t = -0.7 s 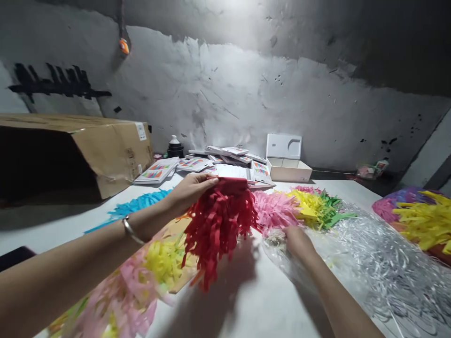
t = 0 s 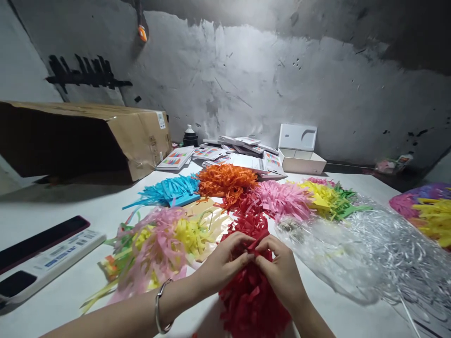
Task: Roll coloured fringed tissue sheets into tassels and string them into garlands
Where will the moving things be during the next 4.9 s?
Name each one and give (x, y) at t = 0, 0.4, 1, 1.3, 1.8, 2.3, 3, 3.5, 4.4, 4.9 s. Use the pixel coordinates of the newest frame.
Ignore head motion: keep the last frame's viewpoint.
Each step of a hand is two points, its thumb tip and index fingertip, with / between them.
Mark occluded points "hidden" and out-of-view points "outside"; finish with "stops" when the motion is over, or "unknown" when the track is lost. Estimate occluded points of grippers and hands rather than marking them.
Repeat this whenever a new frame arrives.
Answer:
stack of red fringed tissue sheets: (252, 277) (247, 280) (243, 281) (246, 281) (243, 283) (247, 283) (228, 214) (250, 184) (252, 193) (252, 193)
red fringed tissue sheet: hidden hidden hidden hidden hidden hidden (319, 246) (310, 249) (275, 290) (286, 317)
left hand: (255, 253)/(257, 248) (251, 249)/(257, 253) (252, 252)/(259, 250) (250, 254)/(258, 251) (246, 252)/(259, 249) (254, 249)/(250, 260) (225, 180)/(219, 179) (253, 165)/(250, 165) (274, 285)/(283, 254) (281, 276)/(275, 277)
right hand: (256, 253)/(253, 258) (264, 249)/(256, 247) (258, 258)/(250, 258) (259, 257)/(257, 266) (266, 257)/(257, 253) (271, 241)/(270, 251) (344, 243)/(341, 242) (335, 253)/(334, 242) (306, 316)/(286, 292) (320, 324)/(312, 302)

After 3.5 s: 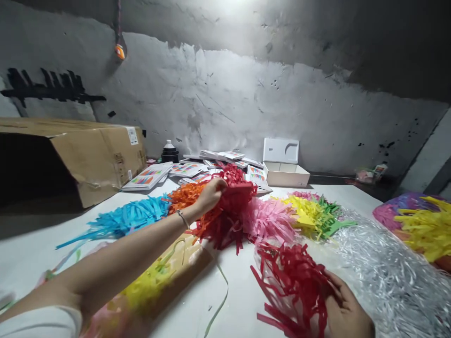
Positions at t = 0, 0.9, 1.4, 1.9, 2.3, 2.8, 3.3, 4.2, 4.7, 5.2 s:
stack of red fringed tissue sheets: (229, 205) (231, 216) stops
red fringed tissue sheet: (296, 284) outside outside outside outside outside outside outside outside outside
left hand: (229, 185)/(227, 184) outside/(249, 317) outside outside outside outside outside outside outside outside
right hand: (324, 290)/(323, 273) outside outside outside outside outside unknown

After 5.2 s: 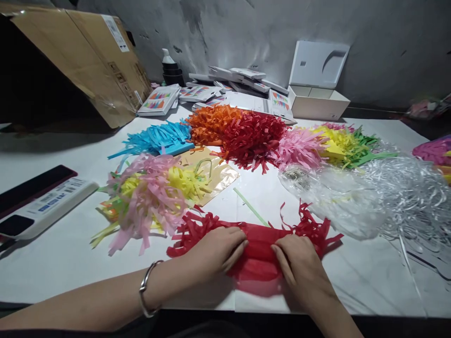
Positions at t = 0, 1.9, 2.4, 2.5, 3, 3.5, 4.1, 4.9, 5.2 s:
red fringed tissue sheet: (259, 253) (254, 230) (254, 249) (257, 251) (260, 258) (259, 255) (253, 251) (256, 256) (255, 255)
left hand: (246, 244)/(241, 256) (249, 231)/(250, 237) (248, 231)/(250, 234) (248, 231)/(252, 235) (249, 247)/(247, 253) (244, 234)/(243, 240) (248, 236)/(247, 244) (257, 239)/(248, 245) (252, 235)/(249, 242)

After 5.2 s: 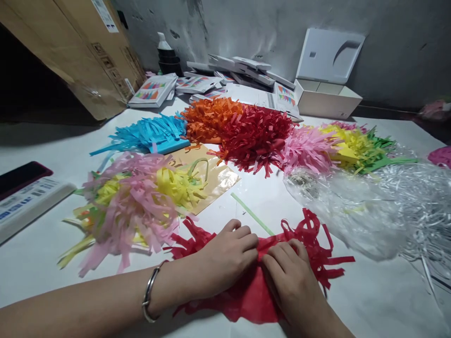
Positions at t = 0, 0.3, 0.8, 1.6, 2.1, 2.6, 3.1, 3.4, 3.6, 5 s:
red fringed tissue sheet: (256, 280) (261, 277) (263, 278) (262, 288) (274, 251) (282, 260) (315, 265) (318, 244) (329, 239) (266, 312)
left hand: (253, 252)/(249, 261) (250, 259)/(244, 266) (251, 261)/(250, 271) (261, 260)/(253, 269) (253, 271)/(265, 264) unknown
right hand: (274, 261)/(264, 270) (287, 267)/(272, 270) (285, 269)/(272, 273) (275, 267)/(266, 273) (330, 230)/(320, 227) (436, 258)/(414, 246) (347, 234)/(342, 229) (331, 217)/(330, 210) (345, 215)/(343, 201) (296, 262)/(279, 268)

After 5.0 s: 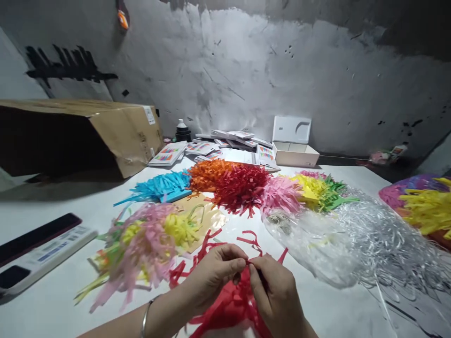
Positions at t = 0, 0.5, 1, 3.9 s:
red fringed tissue sheet: (233, 300) (207, 294) (204, 293) (204, 283)
left hand: (249, 263)/(246, 262) (215, 295)/(212, 299) (212, 283)/(211, 294) (171, 271)/(176, 279)
right hand: (253, 270)/(244, 275) (219, 301)/(216, 316) (216, 299)/(212, 312) (201, 307)/(202, 285)

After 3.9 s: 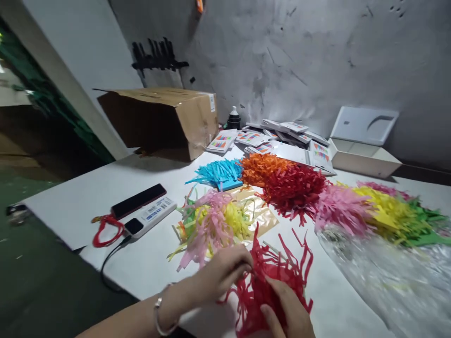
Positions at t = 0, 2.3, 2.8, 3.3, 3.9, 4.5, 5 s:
red fringed tissue sheet: (271, 286) (263, 263) (268, 274) (274, 287) (275, 281) (275, 277) (267, 280)
red fringed tissue sheet: (257, 268) (221, 222) stops
left hand: (246, 265)/(249, 274) (256, 281)/(253, 287) unknown

